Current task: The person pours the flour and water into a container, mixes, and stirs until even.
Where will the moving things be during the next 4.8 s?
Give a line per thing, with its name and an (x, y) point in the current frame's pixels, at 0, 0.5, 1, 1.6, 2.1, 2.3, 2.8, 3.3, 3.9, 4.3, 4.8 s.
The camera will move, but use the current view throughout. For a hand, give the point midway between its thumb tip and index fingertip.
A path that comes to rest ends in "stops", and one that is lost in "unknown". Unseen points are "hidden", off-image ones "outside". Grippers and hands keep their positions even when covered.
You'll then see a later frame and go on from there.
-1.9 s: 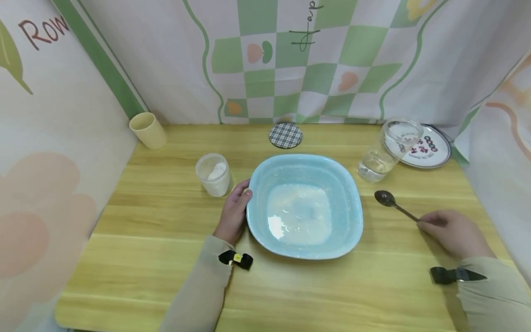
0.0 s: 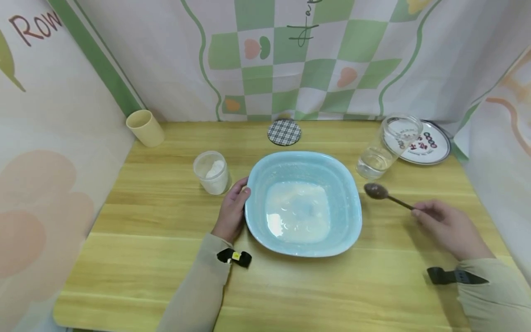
dark metal spoon: (388, 196) (385, 180) (361, 186) (332, 191) (332, 196) (337, 202) (336, 205) (325, 194) (320, 186) stops
right hand: (424, 211) (427, 189) (406, 185) (366, 199) (363, 199) (362, 201) (365, 206) (357, 198) (352, 191) stops

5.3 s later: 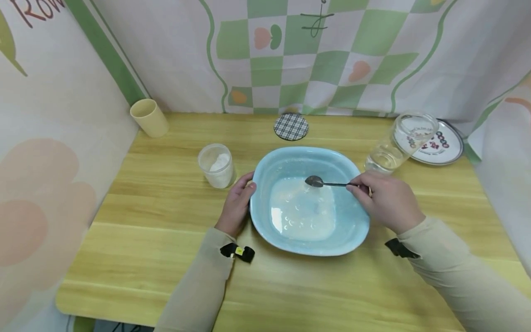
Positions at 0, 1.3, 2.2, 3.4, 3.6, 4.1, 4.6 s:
dark metal spoon: (326, 184) (320, 188) (320, 185) (336, 191) (339, 196) (337, 191) (331, 203)
right hand: (359, 190) (358, 191) (357, 192) (368, 196) (369, 201) (368, 199) (363, 204)

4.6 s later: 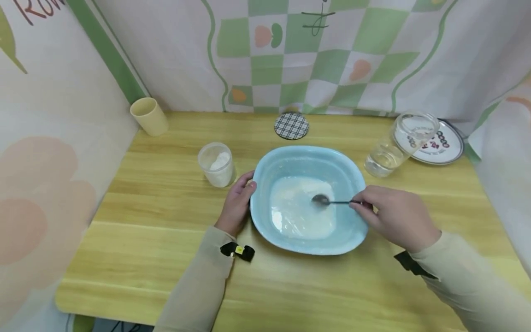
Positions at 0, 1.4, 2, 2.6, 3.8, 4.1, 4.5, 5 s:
dark metal spoon: (332, 202) (333, 207) (324, 227) (324, 232) (332, 206) (332, 210) stops
light blue plastic basin: (309, 200) (309, 200) (309, 199) (314, 207) (314, 210) (313, 209) (309, 203) (315, 212)
right hand: (364, 204) (364, 216) (358, 223) (355, 232) (368, 215) (368, 218) stops

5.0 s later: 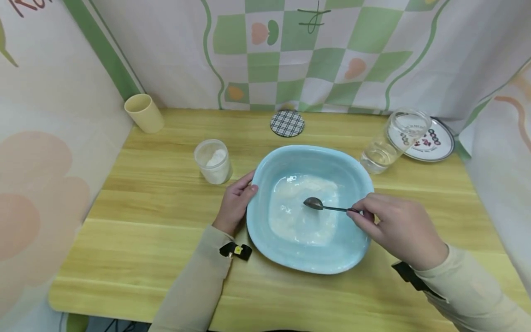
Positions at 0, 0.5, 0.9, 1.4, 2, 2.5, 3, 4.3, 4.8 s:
dark metal spoon: (325, 207) (326, 209) (331, 203) (324, 185) (301, 197) (298, 215) (297, 221) (317, 181) (296, 209)
right hand: (361, 215) (362, 217) (364, 210) (351, 194) (334, 206) (335, 216) (336, 224) (339, 187) (321, 204)

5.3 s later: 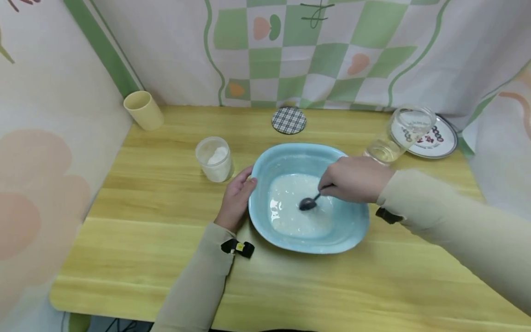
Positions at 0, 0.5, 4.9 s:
dark metal spoon: (314, 199) (323, 179) (290, 197)
right hand: (336, 191) (340, 180) (312, 193)

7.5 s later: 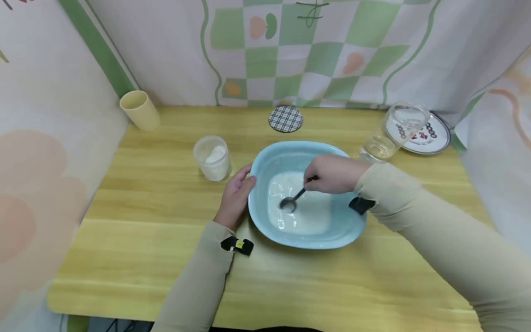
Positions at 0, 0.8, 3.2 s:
dark metal spoon: (295, 197) (284, 201) (289, 190)

